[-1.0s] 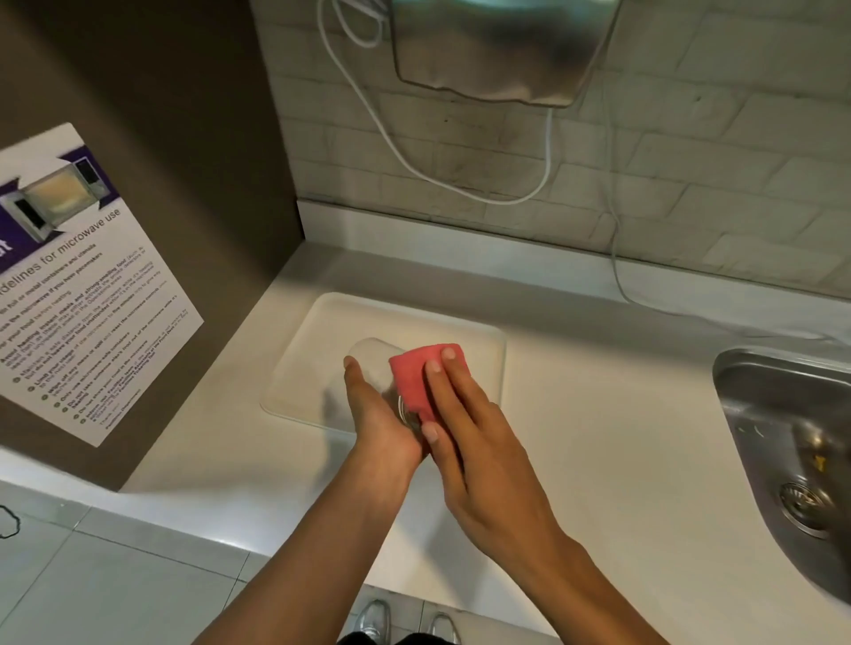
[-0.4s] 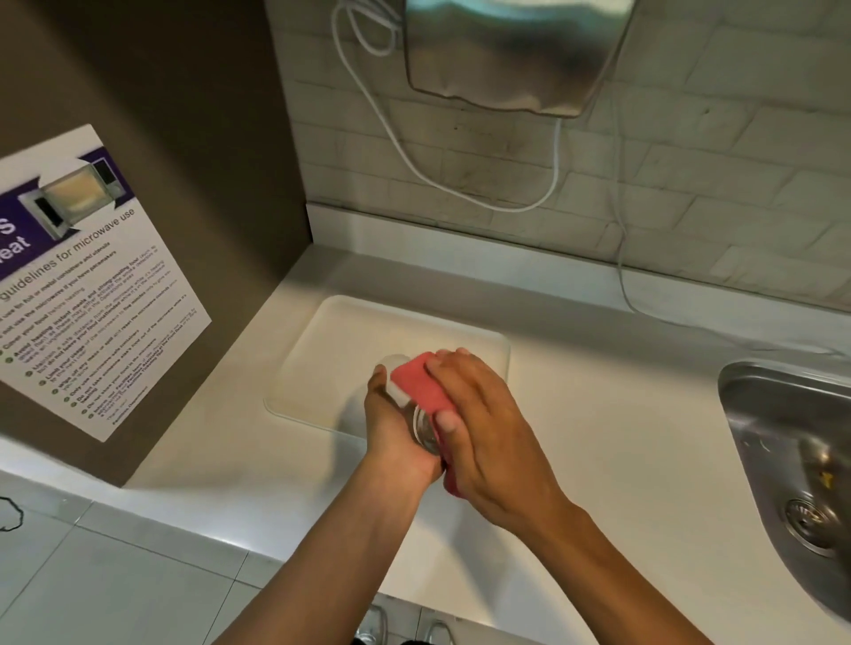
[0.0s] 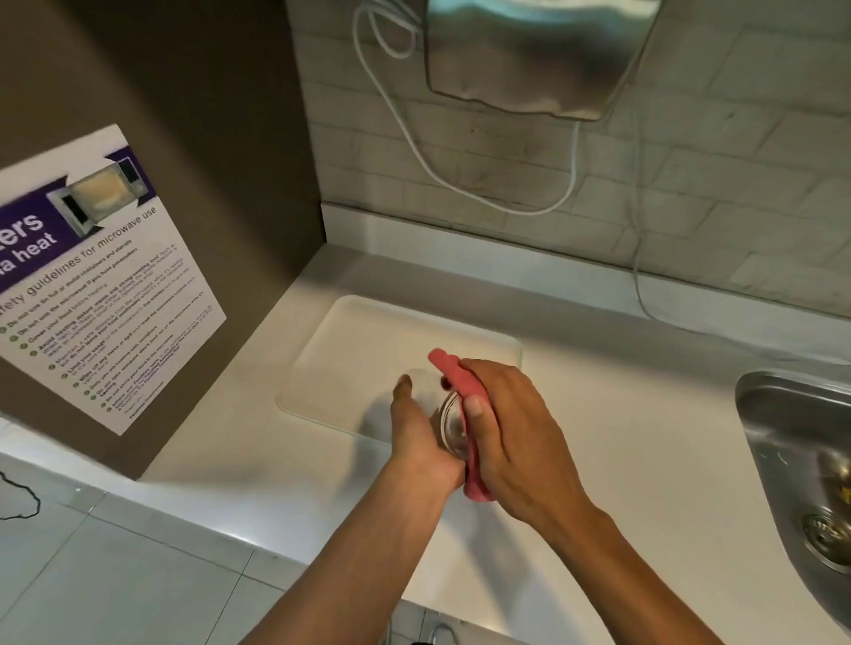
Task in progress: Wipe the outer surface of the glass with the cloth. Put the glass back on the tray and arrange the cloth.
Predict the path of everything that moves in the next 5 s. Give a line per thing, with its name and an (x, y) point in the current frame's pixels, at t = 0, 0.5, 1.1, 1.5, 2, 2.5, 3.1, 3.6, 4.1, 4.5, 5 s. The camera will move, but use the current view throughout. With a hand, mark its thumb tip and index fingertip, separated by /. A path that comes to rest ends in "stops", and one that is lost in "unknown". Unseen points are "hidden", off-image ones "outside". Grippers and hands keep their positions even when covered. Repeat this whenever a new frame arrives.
clear drinking glass: (436, 406) (443, 404) (418, 398) (464, 400) (455, 371) (460, 381) (471, 391) stops
pink-red cloth: (464, 406) (463, 388) (436, 393) (532, 419) (601, 414) (602, 439) (610, 433) (602, 401) (598, 402) (576, 395) (549, 399)
left hand: (420, 362)/(481, 376) (440, 356)/(487, 369) (434, 400)/(463, 391) (464, 363)/(487, 386) (484, 385)/(449, 343) (487, 400)/(455, 358) (592, 387)/(586, 354) (645, 373)/(643, 364) (606, 399)/(610, 362) (577, 361)/(590, 354) (531, 435)/(543, 434)
right hand: (469, 388)/(450, 363) (487, 378)/(460, 354) (460, 394)/(435, 379) (538, 372)/(502, 381) (614, 389)/(598, 377) (615, 396)/(584, 368) (617, 398)/(574, 378) (639, 395)/(631, 337) (632, 383)/(616, 387) (615, 362)/(603, 360) (568, 450)/(557, 447)

